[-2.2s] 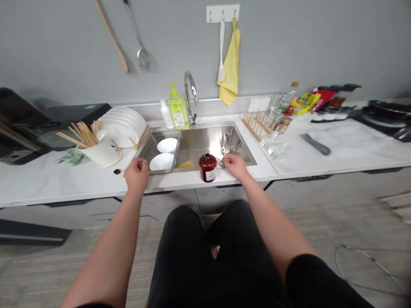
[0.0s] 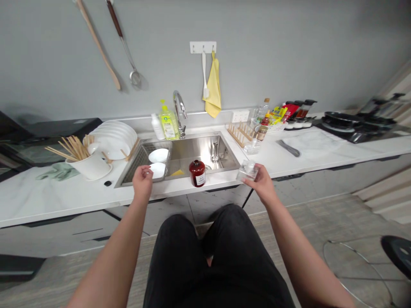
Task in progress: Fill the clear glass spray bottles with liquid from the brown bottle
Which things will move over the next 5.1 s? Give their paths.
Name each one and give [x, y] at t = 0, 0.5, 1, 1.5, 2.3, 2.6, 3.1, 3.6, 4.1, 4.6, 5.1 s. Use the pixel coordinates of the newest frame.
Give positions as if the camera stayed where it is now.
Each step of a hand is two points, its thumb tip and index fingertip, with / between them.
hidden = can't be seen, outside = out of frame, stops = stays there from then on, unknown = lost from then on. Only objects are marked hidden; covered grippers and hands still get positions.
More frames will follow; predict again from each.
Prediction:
clear square glass bottle: [247, 174] [218, 206] [210, 208] stops
white spray pump with tube: [250, 166] [217, 194] [207, 203] [208, 201] [209, 201] [207, 202] [204, 203] [203, 202] [203, 201] [202, 197] [199, 195]
left hand: [152, 172]/[153, 169] [219, 200]/[224, 191] [217, 208]/[209, 196] [212, 210]/[205, 184] [211, 207]/[208, 186] [214, 210]/[208, 188] [210, 209]/[208, 190] [207, 208]/[207, 192] [208, 208]/[206, 188] [206, 201]/[202, 191] [202, 197]/[199, 187]
right hand: [241, 178]/[251, 166] [213, 218]/[214, 189] [205, 221]/[207, 195] [205, 223]/[208, 197] [205, 222]/[208, 195] [204, 223]/[207, 196] [203, 223]/[205, 197] [203, 223]/[205, 195] [203, 223]/[203, 196] [203, 222]/[206, 197] [204, 222]/[206, 198]

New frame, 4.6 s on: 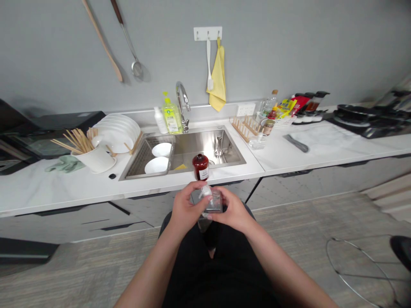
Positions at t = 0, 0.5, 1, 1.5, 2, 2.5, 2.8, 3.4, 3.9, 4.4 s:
clear square glass bottle: [213, 202] [213, 203] [212, 204] [212, 202] [212, 201] [212, 200] [208, 197] [211, 187] [221, 185] [232, 177]
white spray pump with tube: [206, 192] [202, 189] [205, 190] [205, 188] [195, 186] [190, 184] [181, 183] [93, 183] [100, 180] [104, 181]
left hand: [209, 196]/[206, 186] [206, 192]/[203, 181] [206, 194]/[206, 184] [206, 192]/[206, 182] [199, 188]/[195, 180] [195, 185]/[189, 179] [185, 184]/[179, 176] [95, 186]/[89, 187] [104, 180]/[97, 181] [145, 169]/[139, 165]
right hand: [206, 217]/[210, 192] [207, 217]/[210, 193] [206, 216]/[208, 193] [205, 214]/[209, 192] [206, 213]/[210, 193] [207, 210]/[210, 189] [205, 207]/[208, 187] [207, 196]/[209, 178] [216, 192]/[221, 176] [228, 184]/[232, 169]

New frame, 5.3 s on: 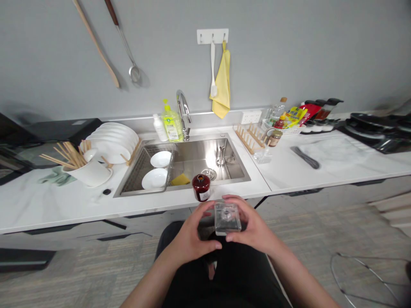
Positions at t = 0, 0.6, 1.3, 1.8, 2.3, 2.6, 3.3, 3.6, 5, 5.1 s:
clear square glass bottle: [227, 218] [177, 216] [166, 188] [182, 147] [186, 151] stops
brown bottle with white label: [202, 187] [202, 187] [207, 172] [204, 151] [203, 152] [203, 153] [202, 154] stops
left hand: [221, 245]/[214, 203] [179, 229]/[168, 201] [170, 195]/[160, 179] [187, 152]/[180, 143] [188, 155]/[183, 144] stops
right hand: [227, 240]/[225, 203] [209, 205]/[219, 180] [200, 181]/[206, 163] [200, 158]/[203, 146] [200, 159]/[201, 146] [201, 160]/[200, 147] [202, 161]/[200, 148] [200, 162]/[199, 149] [200, 165]/[199, 154] [200, 165]/[199, 154]

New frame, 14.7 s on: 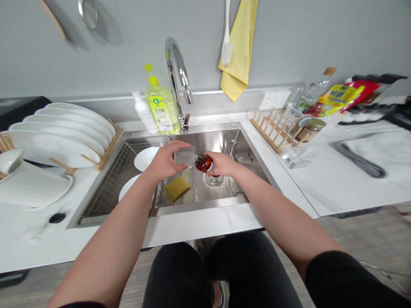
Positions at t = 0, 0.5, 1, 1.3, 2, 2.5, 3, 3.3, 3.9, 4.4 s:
clear square glass bottle: [184, 157] [184, 155] [186, 152] [186, 150] [189, 148] [191, 146] [194, 144] [195, 141] [200, 140] [204, 135]
brown bottle with white label: [204, 163] [203, 162] [203, 162] [202, 161] [203, 160] [203, 158] [204, 157] stops
left hand: [189, 164]/[191, 147] [189, 163]/[191, 144] [190, 161]/[193, 142] [190, 159]/[194, 141] [192, 157]/[198, 138] [191, 156]/[199, 137] [193, 153]/[203, 134] [194, 151]/[204, 131] [198, 147]/[209, 129] [201, 143]/[213, 125]
right hand: [207, 176]/[201, 158] [205, 175]/[200, 158] [204, 174]/[199, 157] [203, 174]/[199, 157] [203, 172]/[200, 156] [202, 172]/[200, 155] [202, 171]/[200, 151] [202, 169]/[200, 150] [202, 169]/[201, 149] [201, 167]/[202, 147]

